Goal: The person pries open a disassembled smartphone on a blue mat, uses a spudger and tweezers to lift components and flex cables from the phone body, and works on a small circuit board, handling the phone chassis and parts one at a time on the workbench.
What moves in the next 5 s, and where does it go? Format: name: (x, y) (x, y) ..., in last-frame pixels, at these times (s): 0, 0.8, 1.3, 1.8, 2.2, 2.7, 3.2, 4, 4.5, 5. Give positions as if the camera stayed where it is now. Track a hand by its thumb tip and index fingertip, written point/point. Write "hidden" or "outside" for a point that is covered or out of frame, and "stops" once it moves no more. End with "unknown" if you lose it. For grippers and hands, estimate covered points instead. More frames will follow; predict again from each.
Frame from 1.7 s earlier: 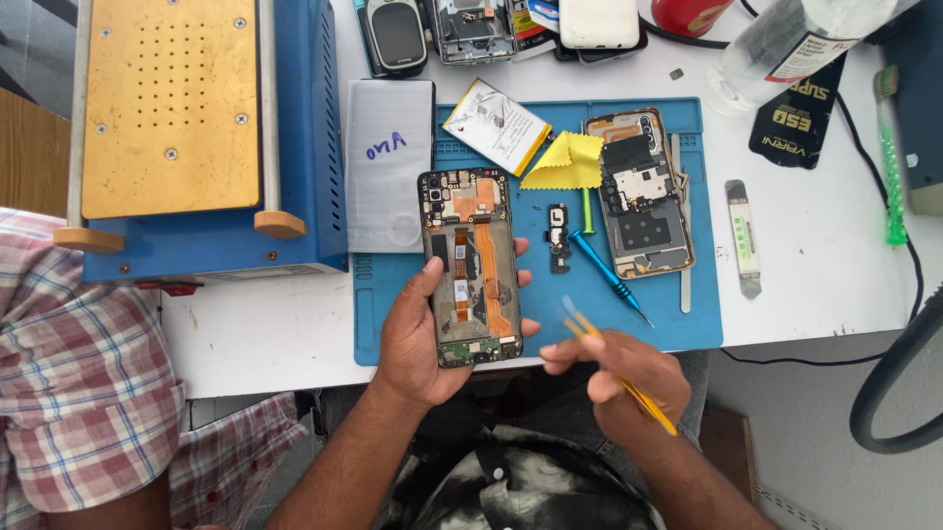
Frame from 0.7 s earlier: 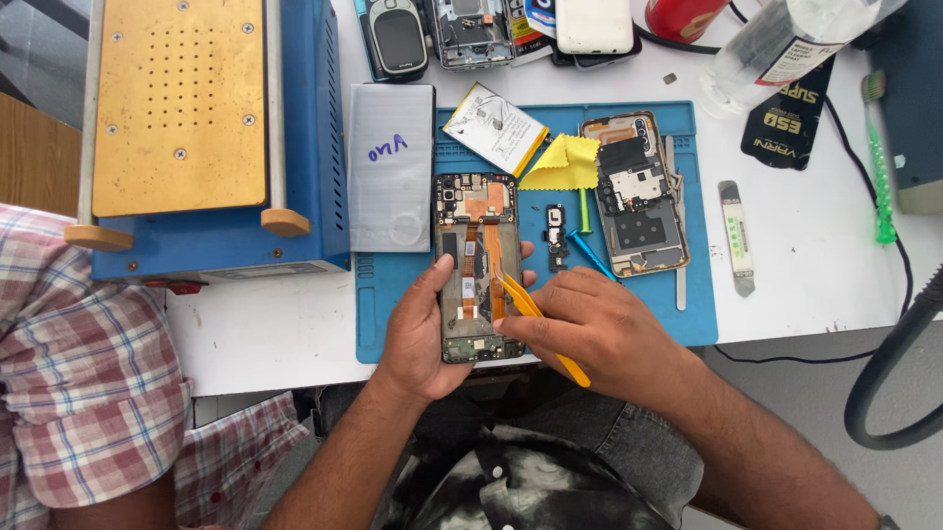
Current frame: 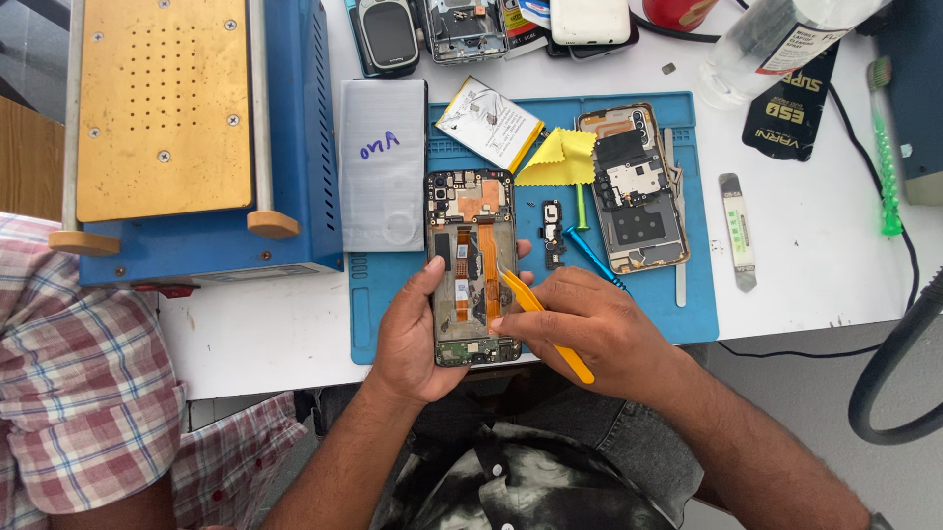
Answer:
yellow curved tweezers: (547, 325) (563, 299) (564, 297) (589, 291) (638, 341) (607, 358) (635, 366) (540, 317) (535, 315) (545, 319)
left hand: (433, 257)/(497, 232) (430, 268)/(496, 235) (436, 260)/(498, 228) (429, 258)/(497, 228) (428, 259)/(495, 227) (429, 262)/(492, 226) (439, 258)/(496, 227) (451, 254)/(505, 232) (457, 256)/(505, 250) (457, 257)/(503, 245)
right hand: (517, 344)/(497, 323) (518, 350)/(518, 297) (516, 342)/(521, 285) (548, 333)/(552, 271) (654, 348)/(616, 328) (580, 360)/(578, 335) (603, 360)/(578, 321) (525, 336)/(521, 313) (526, 333)/(521, 314) (527, 352)/(511, 321)

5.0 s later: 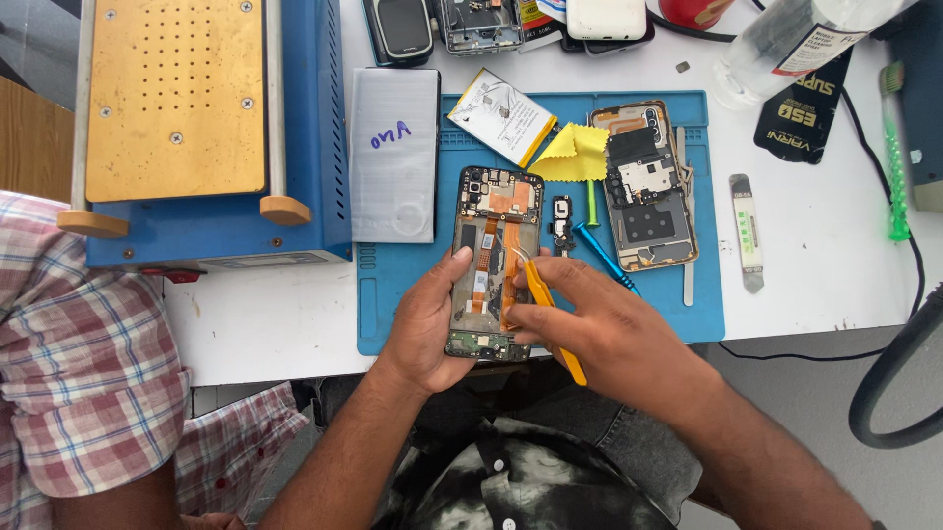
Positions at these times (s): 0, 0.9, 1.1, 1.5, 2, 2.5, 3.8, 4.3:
opened smartphone chassis with orange flex cables: (494, 264) (489, 258) (489, 257) (484, 253) (478, 253) (475, 254) (458, 245) (437, 243)
yellow curved tweezers: (550, 315) (534, 312) (537, 308) (547, 299) (650, 305) (623, 359) (533, 400) (527, 393)
left hand: (462, 250)/(508, 239) (459, 243)/(516, 233) (457, 246)/(511, 234) (452, 248)/(506, 237) (440, 246)/(503, 224) (438, 253)/(501, 226) (421, 251)/(476, 211) (406, 256)/(451, 205)
right hand: (530, 347)/(515, 316) (540, 325)/(523, 310) (541, 328)/(522, 304) (523, 317)/(521, 301) (612, 301)/(592, 249) (596, 351)/(583, 319) (497, 383)/(500, 355) (489, 374)/(488, 354)

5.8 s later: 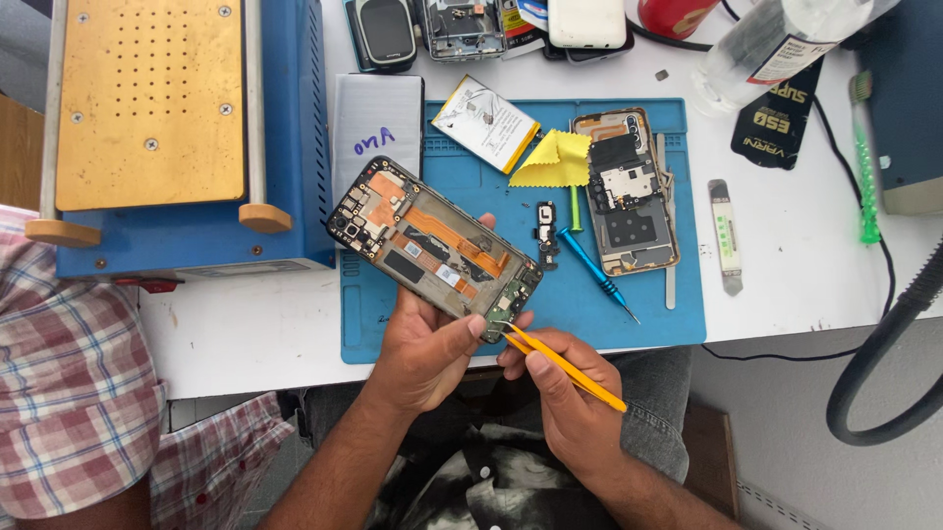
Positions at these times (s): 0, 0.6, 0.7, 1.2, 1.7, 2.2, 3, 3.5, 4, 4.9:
opened smartphone chassis with orange flex cables: (435, 247) (430, 249) (428, 250) (414, 245) (428, 238) (435, 242) (440, 240) (452, 240) (458, 187) (457, 224)
yellow curved tweezers: (564, 367) (564, 369) (566, 367) (551, 377) (585, 346) (582, 360) (636, 314) (648, 302) (315, 250) hidden
left hand: (483, 323)/(446, 218) (489, 348)/(458, 228) (486, 347)/(455, 227) (467, 334)/(433, 223) (468, 328)/(445, 240) (467, 329)/(450, 245) (474, 333)/(461, 250) (487, 336)/(471, 243) (489, 308)/(499, 251) (497, 278)/(501, 231)
right hand: (541, 358)/(516, 344) (543, 360)/(515, 346) (546, 357)/(514, 345) (524, 372)/(505, 357) (548, 323)/(556, 298) (538, 330)/(553, 312) (586, 299)/(590, 280) (599, 288)/(599, 269) (271, 227)/(219, 161) (115, 356)/(124, 326)

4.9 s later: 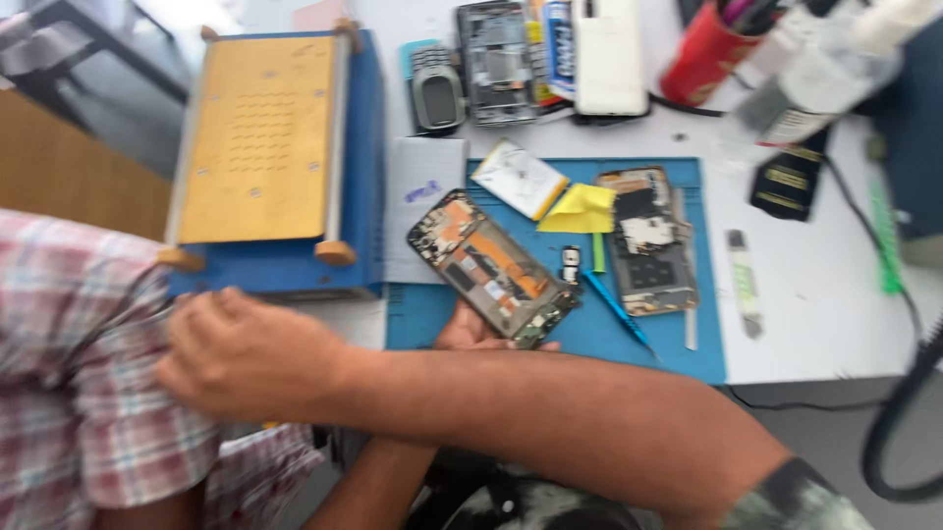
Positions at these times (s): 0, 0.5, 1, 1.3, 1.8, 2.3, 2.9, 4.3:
opened smartphone chassis with orange flex cables: (491, 269) (499, 275) (508, 275) (510, 272) (502, 273) (505, 274) (509, 274) (498, 283)
yellow curved tweezers: hidden hidden hidden hidden hidden hidden (235, 426) outside
clear spray bottle: (819, 85) (819, 85) (819, 85) (819, 85) (819, 85) (819, 85) (819, 85) (907, 199)
left hand: (527, 320)/(531, 276) (530, 334)/(523, 272) (532, 345)/(509, 260) (529, 347)/(511, 265) (524, 343)/(501, 261) (522, 346)/(507, 263) (530, 344)/(512, 268) (519, 363)/(503, 280)
right hand: (188, 375)/(198, 348) (177, 321)/(177, 312) (222, 381)/(211, 348) (231, 473)/(226, 432) (202, 319)/(205, 296) (197, 323)/(206, 298) (244, 446)/(244, 412) (868, 201)/outside

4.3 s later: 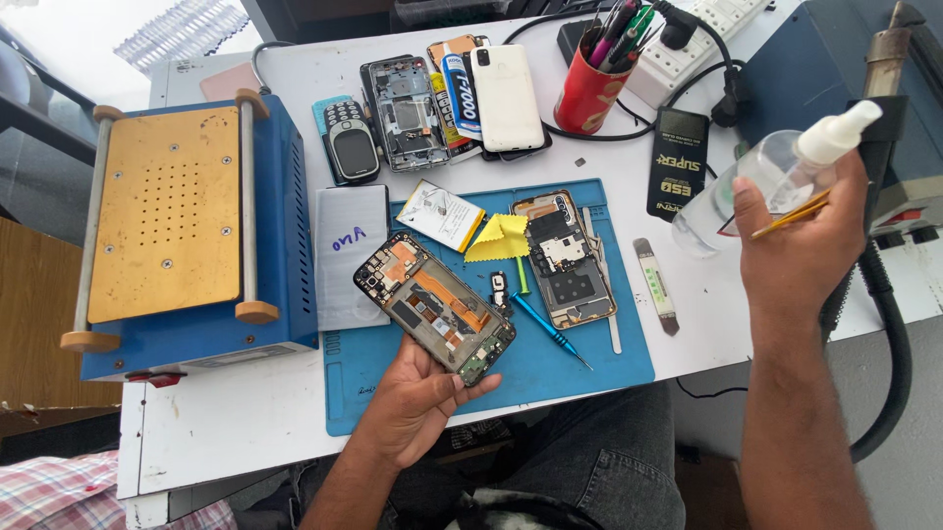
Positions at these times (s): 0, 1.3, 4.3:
opened smartphone chassis with orange flex cables: (435, 308) (439, 312) (449, 294)
yellow curved tweezers: (796, 213) (671, 21) hidden
clear spray bottle: (759, 188) (723, 195) (723, 195)
red cylindrical pen holder: (592, 88) (615, 66) (559, 72)
left hand: (461, 381)/(441, 304) (464, 380)/(444, 306) (469, 361)/(454, 287)
right hand: (736, 193)/(825, 151) outside unknown

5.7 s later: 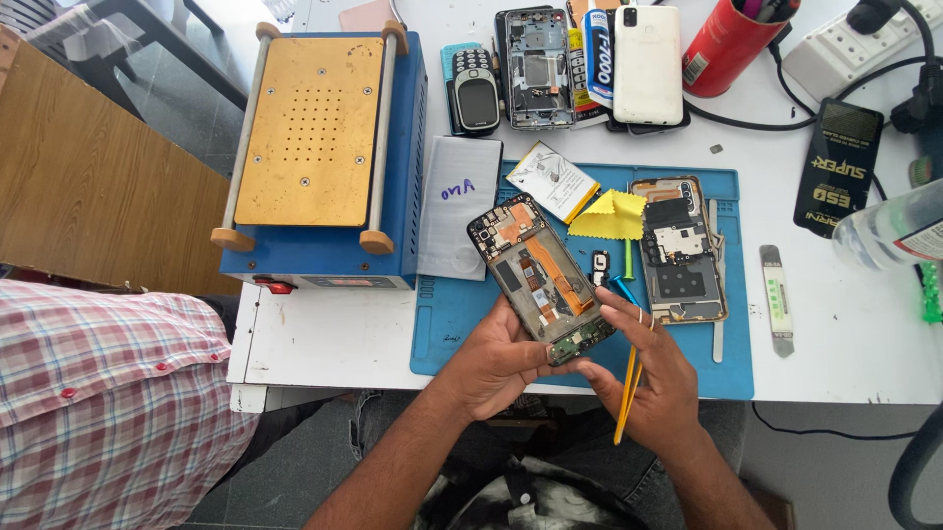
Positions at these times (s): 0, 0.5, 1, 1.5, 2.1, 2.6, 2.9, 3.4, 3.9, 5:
yellow curved tweezers: (632, 381) (620, 377) (622, 373) (618, 371) (628, 370) (652, 362) (654, 364) (659, 363) (641, 390) (665, 361)
small green circuit board: (579, 340) (574, 343) (571, 346) (564, 349) (566, 347) (618, 327) (621, 323) (627, 322) (618, 332) (636, 302)
left hand: (554, 341)/(547, 277) (553, 345)/(547, 281) (552, 345)/(544, 283) (538, 346)/(540, 283) (545, 346)/(541, 282) (541, 358)/(542, 280) (536, 361)/(540, 275) (543, 345)/(536, 270) stops
right hand: (576, 369)/(605, 311) (560, 387)/(599, 311) (573, 363)/(587, 316) (576, 359)/(580, 319) (589, 349)/(589, 324) (616, 338)/(612, 324) (620, 335)/(607, 318) (607, 340)/(613, 307) (599, 346)/(616, 334) (624, 309)/(641, 294)

